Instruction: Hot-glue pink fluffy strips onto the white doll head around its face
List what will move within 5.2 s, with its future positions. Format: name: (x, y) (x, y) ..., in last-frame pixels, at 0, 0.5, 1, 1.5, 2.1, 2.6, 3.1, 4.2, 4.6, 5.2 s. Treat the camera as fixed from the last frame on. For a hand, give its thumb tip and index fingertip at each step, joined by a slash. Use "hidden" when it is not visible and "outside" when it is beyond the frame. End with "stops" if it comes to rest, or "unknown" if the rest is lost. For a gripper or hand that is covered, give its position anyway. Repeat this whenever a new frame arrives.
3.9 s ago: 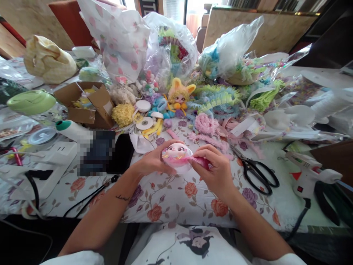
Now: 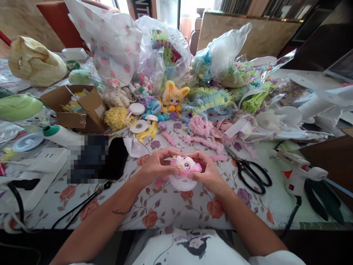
white doll head with painted face: (184, 171) (183, 175) (182, 177) (182, 175) (183, 165) (182, 165) (182, 174) (182, 181) (180, 178) (183, 162)
short pink fluffy strip: (196, 169) (195, 171) (195, 173) (196, 172) (195, 170) (194, 170) (195, 172) (196, 176) (194, 173) (195, 162)
left hand: (182, 172)/(182, 157) (177, 170)/(179, 161) (175, 167)/(179, 161) (174, 158)/(181, 158) (182, 178)/(186, 154) (182, 177)/(185, 155) (176, 178)/(181, 161) (175, 169)/(177, 166) (176, 160)/(179, 159) (186, 167)/(185, 153)
right hand: (186, 176)/(187, 159) (187, 179)/(186, 163) (187, 183)/(185, 164) (186, 181)/(186, 162) (181, 175)/(186, 157) (182, 176)/(185, 158) (184, 180)/(185, 163) (189, 190)/(184, 167) (188, 183)/(186, 163) (186, 165)/(186, 152)

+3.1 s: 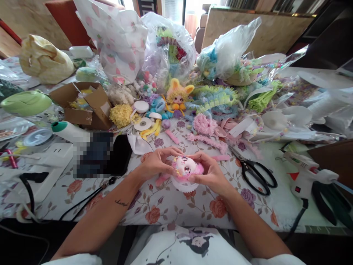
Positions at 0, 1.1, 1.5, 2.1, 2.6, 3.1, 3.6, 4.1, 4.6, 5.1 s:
white doll head with painted face: (185, 172) (185, 179) (183, 176) (186, 160) (186, 160) (189, 158) (181, 154) (178, 150) (184, 152) hidden
short pink fluffy strip: (198, 170) (199, 175) (198, 171) (198, 160) (198, 160) (200, 153) (193, 151) (197, 154) (177, 154) hidden
left hand: (179, 175)/(184, 159) (178, 167)/(180, 163) (180, 157)/(182, 157) (189, 166)/(188, 151) (188, 166)/(188, 150) (193, 165)/(190, 145) (187, 159)/(181, 141) (186, 153)/(176, 137) (177, 147)/(179, 141) unknown
right hand: (187, 178)/(188, 161) (192, 188)/(187, 165) (191, 181)/(189, 161) (189, 164)/(189, 150) (189, 165)/(189, 151) (194, 154)/(189, 146) (193, 152)/(195, 155) (193, 157)/(192, 155) (174, 169)/(169, 170) (184, 167)/(187, 154)

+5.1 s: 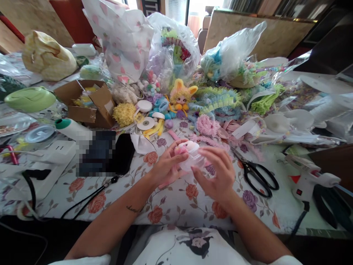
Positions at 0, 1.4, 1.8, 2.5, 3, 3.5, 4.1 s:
white doll head with painted face: hidden (192, 157) (179, 145) (181, 150) (171, 142) (175, 143) (175, 144)
black scissors: (255, 173) (255, 173) (252, 166) (223, 170) (197, 174) stops
right hand: (189, 168)/(193, 155) (182, 171)/(198, 145) (244, 163)/(247, 160) unknown

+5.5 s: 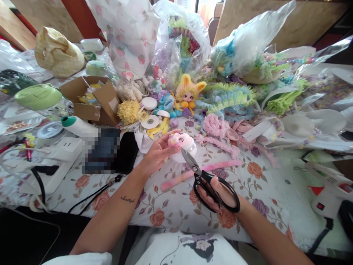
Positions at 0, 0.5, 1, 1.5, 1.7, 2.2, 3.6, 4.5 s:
white doll head with painted face: (182, 146) (183, 146) (184, 147) (184, 148) (184, 147) (184, 148) (185, 150) (187, 152)
left hand: (180, 147)/(180, 128) (181, 146)/(181, 129) (181, 147)/(182, 129) (181, 147)/(181, 129) (181, 147)/(181, 129) (181, 148)/(182, 131) (182, 150)/(184, 135) (187, 153)/(187, 137)

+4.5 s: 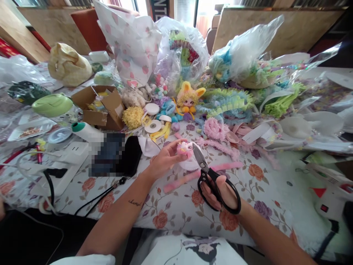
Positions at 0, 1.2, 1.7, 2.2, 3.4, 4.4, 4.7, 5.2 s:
white doll head with painted face: (189, 155) (187, 150) (188, 151) (182, 147) (201, 162) (199, 168) (199, 169) (199, 165)
black scissors: (210, 179) (279, 185) stops
left hand: (189, 155)/(189, 140) (182, 147)/(183, 135) (185, 153)/(186, 139) (178, 146)/(176, 133) (201, 183)/(198, 146) (176, 153)/(187, 145) (202, 182)/(209, 164) (197, 192)/(207, 168)
right hand: (221, 175)/(209, 194) (185, 171)/(178, 162) (180, 175)/(177, 177) (225, 145)/(224, 143) (191, 174)/(208, 149) (189, 183)/(202, 152) (189, 178)/(197, 153) (187, 176)/(201, 150)

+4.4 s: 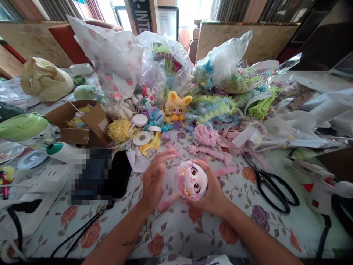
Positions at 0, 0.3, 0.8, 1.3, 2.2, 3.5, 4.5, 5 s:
white doll head with painted face: (192, 181) (192, 183) (192, 178) (192, 175) (181, 174) hidden (173, 163) (147, 149)
short pink fluffy strip: (203, 159) (203, 159) (203, 159) (203, 159) (203, 159) (203, 159) (195, 155) (191, 142)
white hot glue gun: (323, 190) (323, 190) (323, 190) (323, 190) (323, 190) (329, 186) (341, 201) (341, 201)
left hand: (165, 169)/(177, 159) (196, 197)/(201, 178) (192, 211)/(199, 183) (167, 166)/(175, 157) (178, 164)/(184, 158) unknown
right hand: (183, 199)/(193, 164) (183, 193)/(188, 165) (181, 192)/(192, 162) (184, 190)/(198, 159) (196, 179)/(191, 159) (314, 190)/(326, 192) (188, 167)/(182, 159) (194, 154)/(191, 145)

